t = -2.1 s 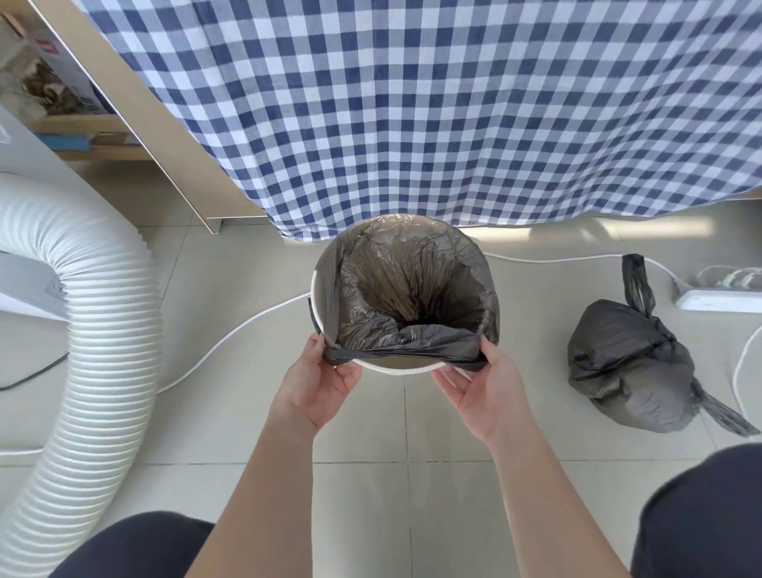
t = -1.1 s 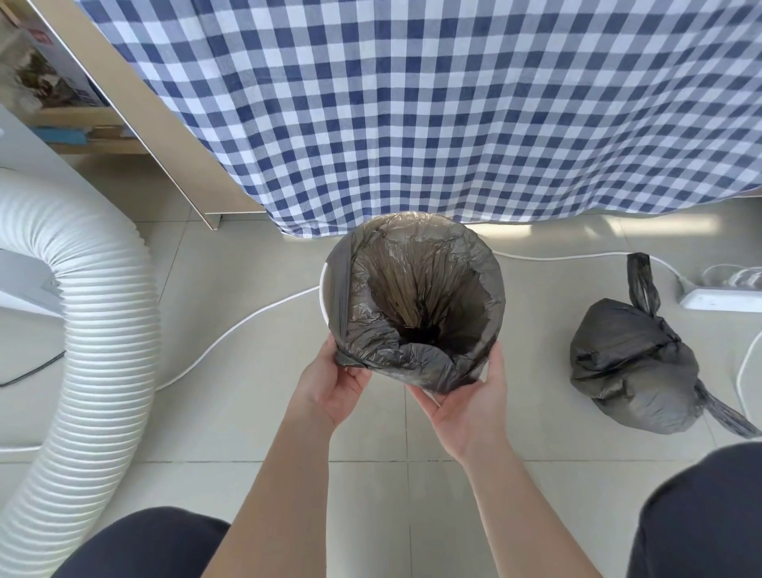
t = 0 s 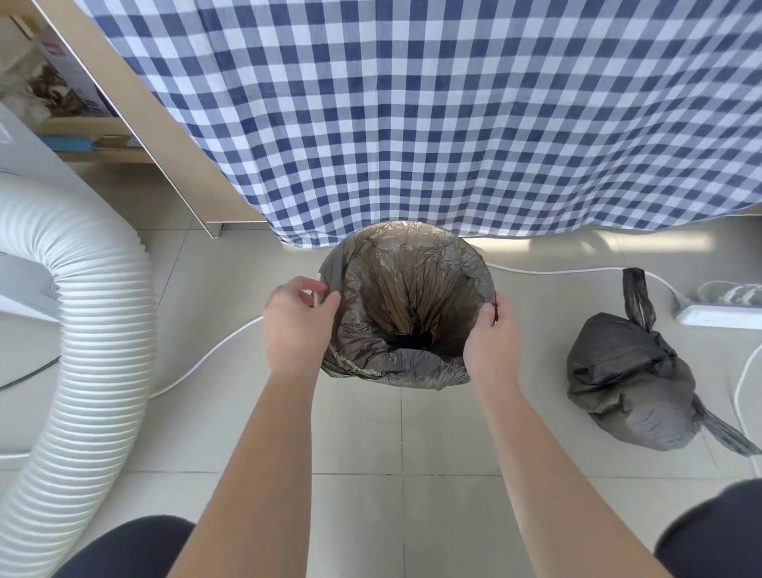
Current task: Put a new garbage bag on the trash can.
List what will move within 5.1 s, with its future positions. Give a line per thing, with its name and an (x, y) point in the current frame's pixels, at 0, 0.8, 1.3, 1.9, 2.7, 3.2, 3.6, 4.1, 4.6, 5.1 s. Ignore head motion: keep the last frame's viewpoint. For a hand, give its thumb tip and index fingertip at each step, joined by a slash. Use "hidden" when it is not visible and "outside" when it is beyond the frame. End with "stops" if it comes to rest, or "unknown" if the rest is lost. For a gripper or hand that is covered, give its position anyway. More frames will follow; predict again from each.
white round trash can: (407, 306) (400, 307) (407, 353) (410, 366) stops
open black garbage bag: (408, 306) (400, 309) (406, 355) (410, 365) (412, 374) (405, 371) (405, 371) (407, 370) stops
left hand: (338, 288)/(327, 289) (307, 282)/(327, 286) (349, 312)/(341, 335) (367, 315)/(379, 306) (351, 373)/(349, 360) (361, 367)/(370, 333) (363, 380)/(369, 347) (381, 357)/(395, 329) (390, 372)/(379, 362) (384, 431)/(358, 359)
right hand: (493, 305)/(483, 295) (488, 298)/(464, 298) (506, 336)/(480, 360) (435, 359)/(413, 342) (437, 395)/(437, 385) (423, 420)/(429, 396) (425, 427)/(429, 408) (434, 392)/(426, 337) (433, 385)/(427, 372) (412, 418)/(438, 354)

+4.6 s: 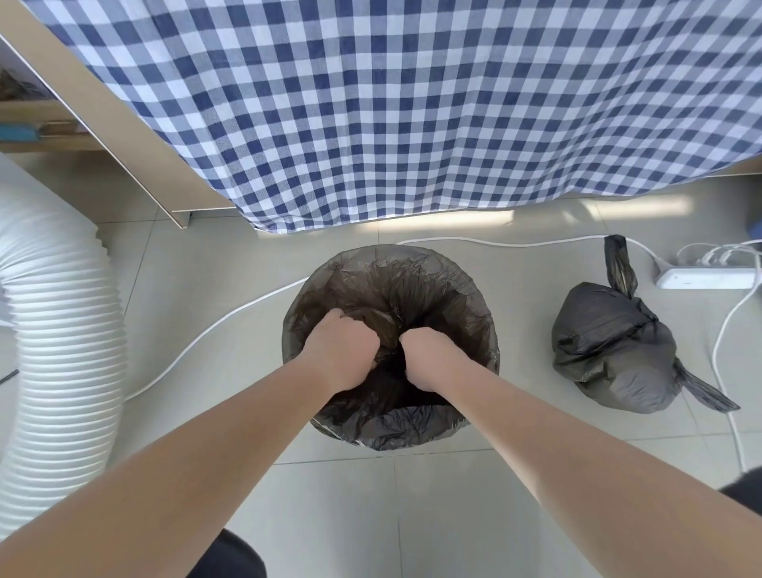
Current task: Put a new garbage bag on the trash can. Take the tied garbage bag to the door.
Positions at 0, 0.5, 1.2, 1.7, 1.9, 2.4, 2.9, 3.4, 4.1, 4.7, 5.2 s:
white round trash can: (391, 347) (391, 347) (391, 347) (391, 347) (391, 347) (393, 331) (395, 327) (392, 321) stops
open black garbage bag: (391, 347) (389, 347) (389, 346) (392, 346) (392, 346) (393, 331) (395, 327) (396, 328) (394, 318) stops
tied black garbage bag: (616, 347) (616, 347) (616, 347) (616, 347) (616, 347) (616, 347) (616, 347) (616, 347) (616, 347) (616, 347) (623, 373)
left hand: (373, 356)/(362, 347) (370, 416)/(340, 344) (371, 399)/(349, 342) (324, 309)/(342, 286) (293, 325)/(264, 313) (303, 314)/(298, 313) (290, 354)/(295, 338) (307, 338)/(298, 336) (556, 264)/(567, 243) (640, 313)/(654, 284) (628, 330)/(619, 324)
right hand: (417, 366)/(411, 354) (398, 400)/(422, 334) (404, 385)/(422, 336) (417, 313)/(401, 320) (461, 289)/(460, 267) (483, 311)/(494, 321) (491, 304)/(488, 301) (480, 295)/(488, 293) (671, 317)/(672, 310) (667, 342)/(690, 325) (655, 369)/(653, 359)

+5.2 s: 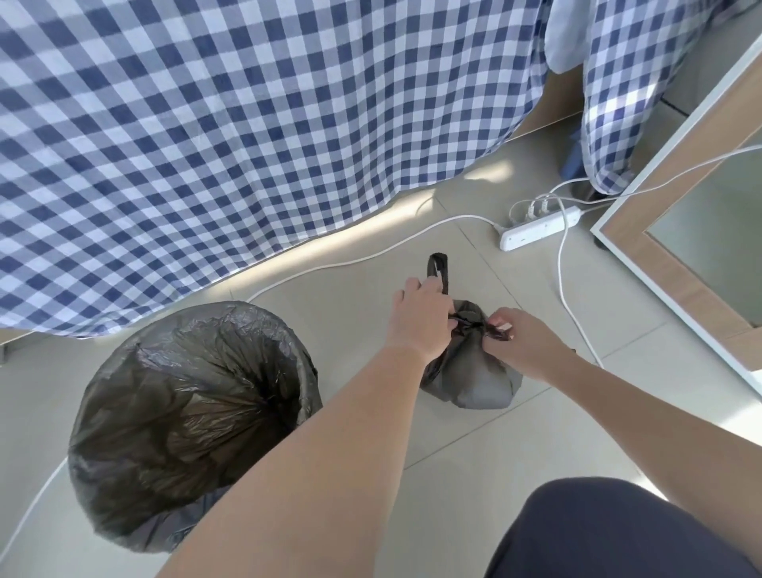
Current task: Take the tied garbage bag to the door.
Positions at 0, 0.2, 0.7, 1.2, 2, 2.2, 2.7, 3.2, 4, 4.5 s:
tied black garbage bag: (472, 355) (459, 344) (436, 254) hidden hidden hidden hidden hidden hidden hidden
left hand: (455, 316)/(450, 311) (436, 298)/(435, 297) (368, 195)/(369, 199) unknown
right hand: (487, 344)/(487, 334) (486, 330)/(481, 324) (492, 199)/(474, 203) unknown

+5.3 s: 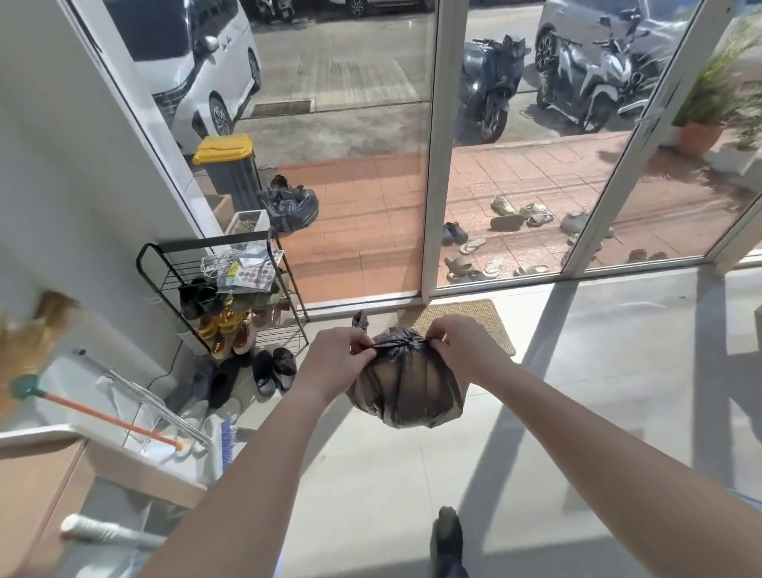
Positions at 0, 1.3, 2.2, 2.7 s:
tied black garbage bag: (405, 379) (354, 251) (354, 263) (358, 299)
left hand: (373, 352)/(374, 350) (337, 244)/(336, 244) (342, 263)/(342, 261) (349, 301)/(348, 299)
right hand: (436, 340)/(430, 342) (372, 238)/(367, 241) (367, 255)/(365, 259) (369, 293)/(366, 295)

